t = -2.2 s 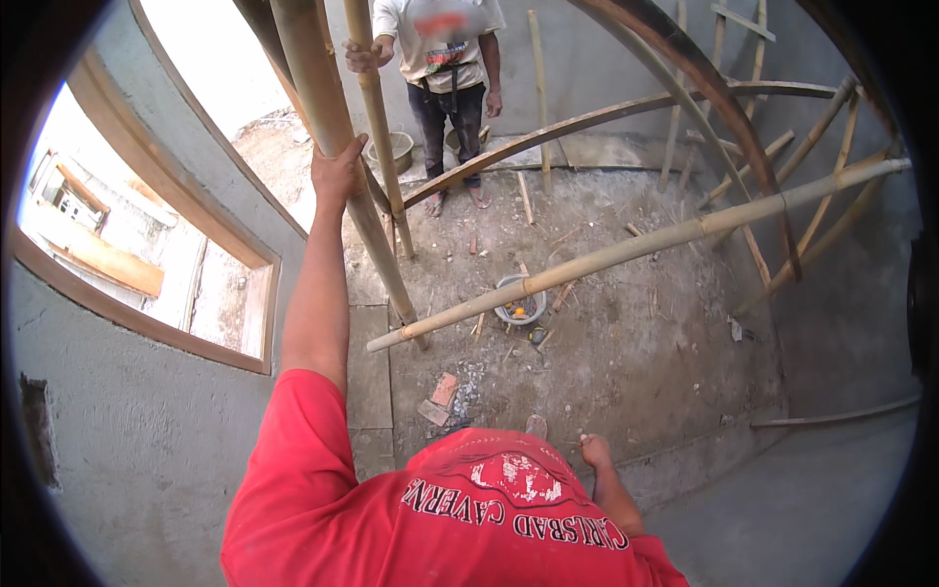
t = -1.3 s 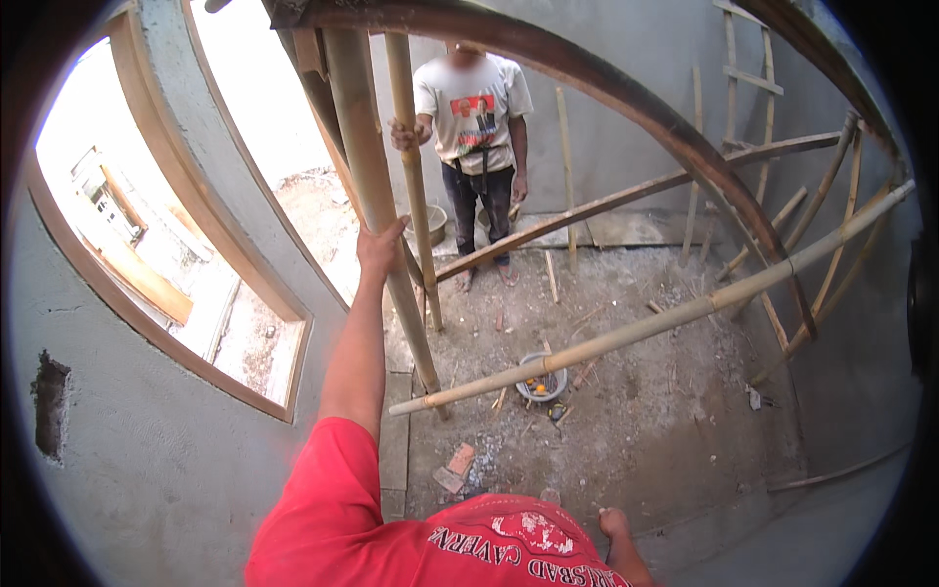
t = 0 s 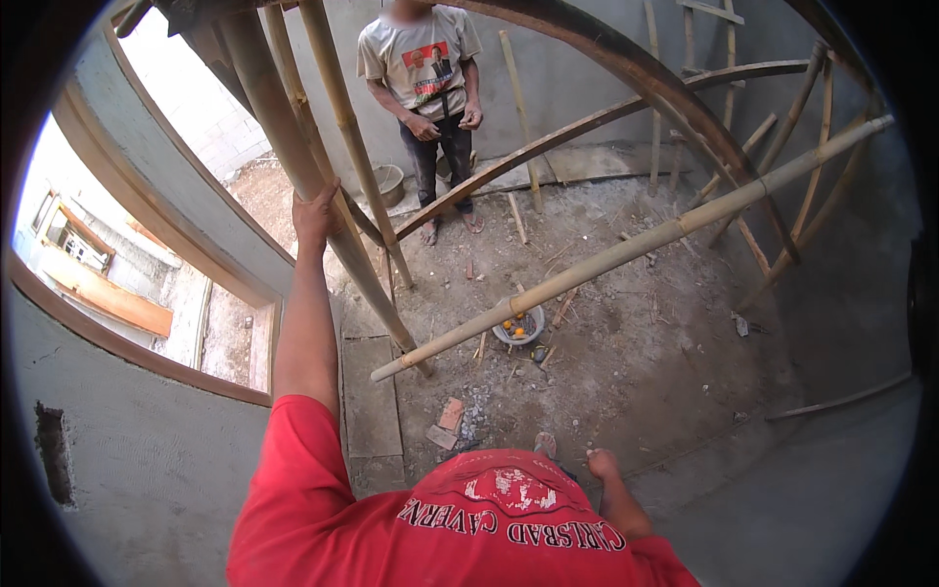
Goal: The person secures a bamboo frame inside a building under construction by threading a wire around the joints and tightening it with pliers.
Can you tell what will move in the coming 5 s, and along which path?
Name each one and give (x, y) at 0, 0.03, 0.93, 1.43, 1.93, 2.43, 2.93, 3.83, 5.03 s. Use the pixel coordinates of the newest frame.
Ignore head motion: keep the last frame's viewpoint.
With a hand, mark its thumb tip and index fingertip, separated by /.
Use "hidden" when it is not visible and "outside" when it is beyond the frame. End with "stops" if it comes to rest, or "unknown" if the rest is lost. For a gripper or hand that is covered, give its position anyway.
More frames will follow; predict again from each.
left hand: (340, 178)/(321, 179) (338, 178)/(319, 180) (339, 177)/(320, 178) (340, 178)/(320, 179) (337, 181)/(317, 184) (322, 193)/(313, 197) (331, 190)/(322, 195) (325, 192)/(311, 201) (319, 190)/(310, 196)
right hand: (589, 453)/(591, 457) (589, 453)/(591, 458) (587, 452)/(588, 459) (590, 450)/(591, 458) (467, 346)/(468, 346) (407, 231)/(409, 234) (448, 243)/(443, 239) (517, 290)/(521, 292) (492, 337)/(490, 335)

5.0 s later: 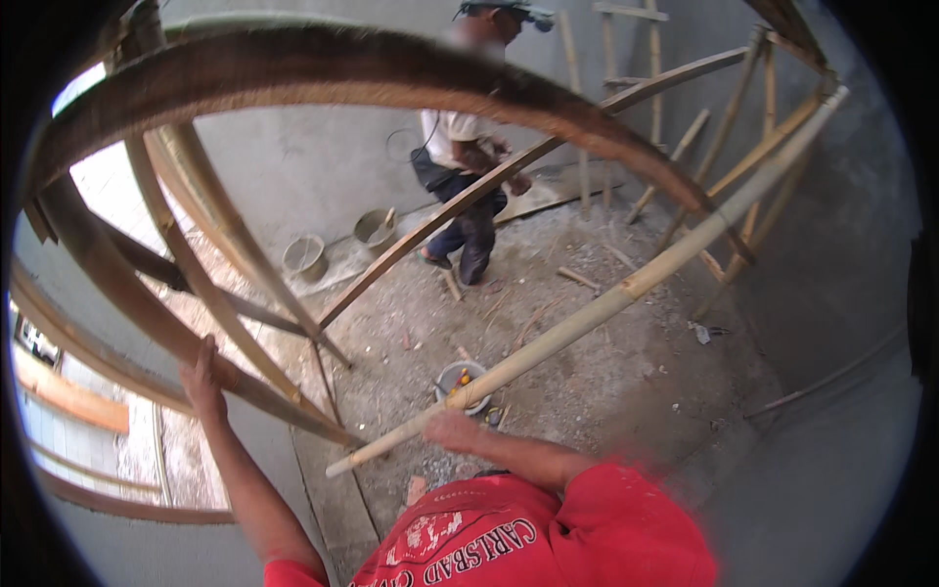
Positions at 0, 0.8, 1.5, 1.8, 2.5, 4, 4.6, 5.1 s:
thin metal tie wire: hidden hidden hidden hidden (379, 376) (411, 369) hidden hidden
left hand: (208, 338)/(203, 340) (207, 333)/(198, 327) (213, 329)/(199, 317) (214, 328)/(199, 319) (233, 341)/(218, 324) (185, 344)/(220, 328) (177, 415)/(190, 414) (261, 516)/(274, 515)
right hand: (436, 438)/(433, 435) (537, 517)/(542, 518) (527, 503)/(531, 504) (527, 507)/(534, 509) (403, 383)/(398, 378) (408, 371)/(419, 360) (442, 423)/(454, 404) (439, 419)/(450, 400)

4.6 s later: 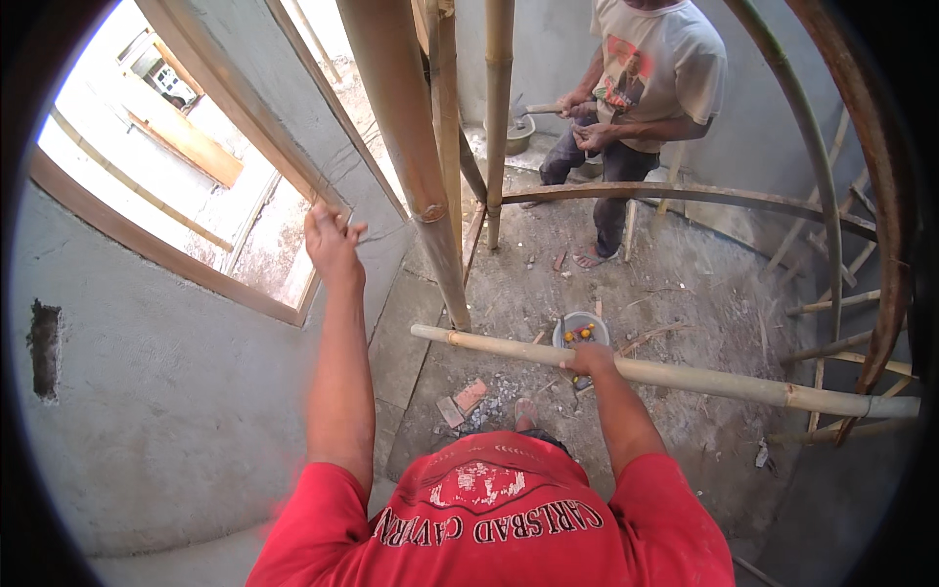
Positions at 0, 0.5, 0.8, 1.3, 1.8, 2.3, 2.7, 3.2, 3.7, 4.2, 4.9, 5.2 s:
thin metal tie wire: hidden hidden hidden (426, 371) (466, 472) (528, 479) (605, 429) (610, 433) hidden hidden hidden hidden
left hand: (319, 208)/(334, 213) (336, 348)/(350, 353) (387, 355)/(398, 364) (397, 371)/(416, 380) (432, 469)/(435, 469) (405, 216)/(378, 160) (395, 59)/(406, 31) (405, 45)/(400, 54) (395, 54)/(391, 54) (425, 67)/(406, 54) (423, 72)/(402, 60) (428, 65)/(406, 57)
right hand: (561, 367)/(581, 357) (561, 360)/(579, 350) (571, 333)/(582, 328) (444, 393)/(450, 372) (497, 481)/(512, 479) (531, 480)/(533, 485) (608, 433)/(612, 429) (607, 438)/(609, 440) (577, 459)/(580, 460) (585, 443)/(589, 447) (575, 452)/(577, 454) (569, 462)/(571, 463)

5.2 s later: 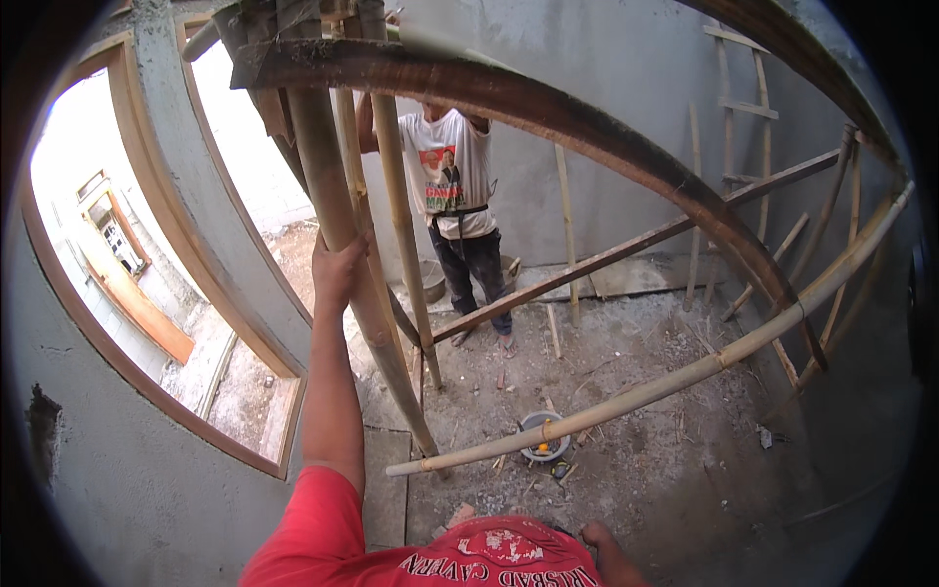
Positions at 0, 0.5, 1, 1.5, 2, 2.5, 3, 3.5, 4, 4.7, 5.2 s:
thin metal tie wire: hidden (576, 541) (581, 537) (613, 523) (597, 528) (591, 531) (623, 560) (567, 499) (539, 506) (556, 509) (651, 524)
left hand: (370, 236)/(353, 231) (383, 230)/(364, 225) (378, 225)/(358, 218) (368, 222)/(348, 220) (370, 289)/(353, 274) (437, 440)/(441, 433) (405, 369)/(423, 371) (519, 464)/(539, 459) (518, 484)/(532, 487) (465, 432)/(489, 428) (372, 449)/(382, 453)
right hand: (579, 535)/(581, 535) (582, 539)/(579, 543) (592, 535)/(583, 539) (627, 522)/(612, 528) (614, 527)/(599, 533) (608, 529)/(592, 535) (632, 556)/(627, 559) (594, 516)/(592, 494) (543, 540)/(542, 522) (582, 511)/(569, 512) (653, 526)/(653, 524)

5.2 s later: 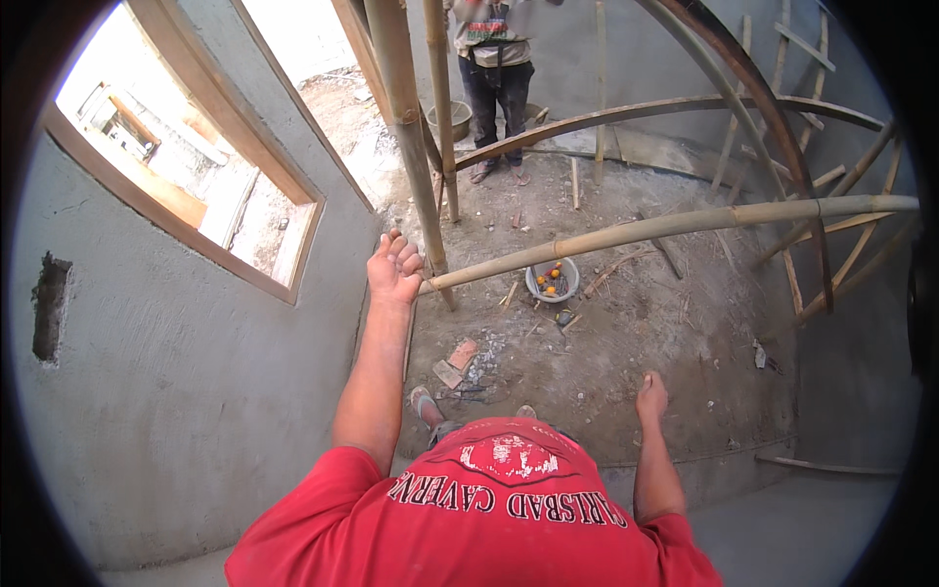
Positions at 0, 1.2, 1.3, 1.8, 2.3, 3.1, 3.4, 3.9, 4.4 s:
thin metal tie wire: (646, 374) (599, 377) (578, 382) (525, 383) (499, 355) (457, 379) (448, 363) (479, 354) (484, 363)
left hand: (383, 231)/(393, 231) (507, 355)/(502, 341) (528, 368)/(527, 358) (494, 365)/(488, 366) (439, 335)/(434, 332) (448, 378)/(443, 375) (443, 363)/(435, 362) (469, 353)/(465, 351) (475, 369)/(474, 367)
right hand: (648, 376)/(648, 375) (604, 386)/(605, 382) (590, 390)/(589, 382) (571, 413)/(570, 417) (565, 379)/(566, 379) (562, 405)/(566, 384) (545, 413)/(542, 411) (549, 402)/(554, 396) (586, 395)/(600, 378)

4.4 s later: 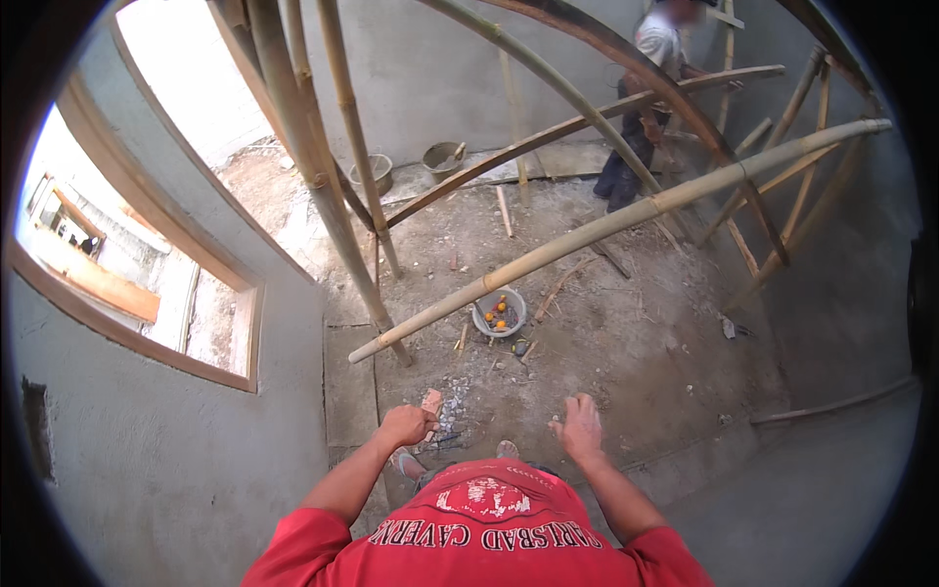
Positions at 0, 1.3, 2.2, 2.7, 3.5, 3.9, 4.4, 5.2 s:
left hand: (435, 428)/(435, 425) (336, 235)/(330, 233) (334, 244)/(328, 246) stops
right hand: (551, 424)/(561, 404) (648, 193)/(655, 212) (665, 204)/(664, 215) stops

